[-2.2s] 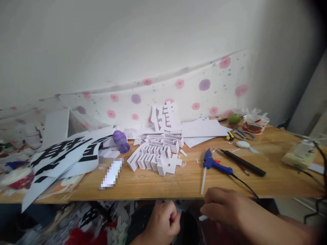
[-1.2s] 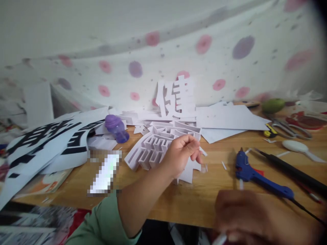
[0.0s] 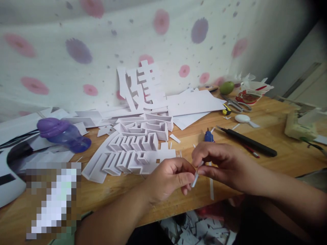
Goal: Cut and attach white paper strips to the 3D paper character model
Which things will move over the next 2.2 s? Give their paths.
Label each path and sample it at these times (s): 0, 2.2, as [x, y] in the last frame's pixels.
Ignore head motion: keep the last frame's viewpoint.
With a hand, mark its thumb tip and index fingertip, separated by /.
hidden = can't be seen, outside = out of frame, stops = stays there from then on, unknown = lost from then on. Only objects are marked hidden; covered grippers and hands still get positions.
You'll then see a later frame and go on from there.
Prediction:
left hand: [197, 176]/[194, 177] [212, 238]/[213, 227]
right hand: [196, 171]/[198, 171] [147, 105]/[151, 113]

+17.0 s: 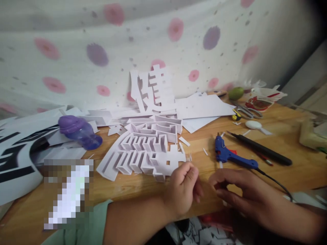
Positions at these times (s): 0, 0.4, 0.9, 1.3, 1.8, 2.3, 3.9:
blue hot glue gun: [228, 154] [228, 154] [228, 154] [226, 153] [232, 154] hidden [260, 164]
left hand: [197, 166]/[198, 183] [197, 172]/[201, 181] [203, 216]/[206, 231] [220, 234]/[203, 236] [205, 181]/[207, 174] [205, 163]/[197, 150] [186, 159]/[185, 153]

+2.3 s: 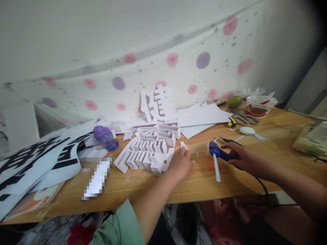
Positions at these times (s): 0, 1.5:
left hand: [195, 163]/[190, 152] [180, 159]/[180, 154]

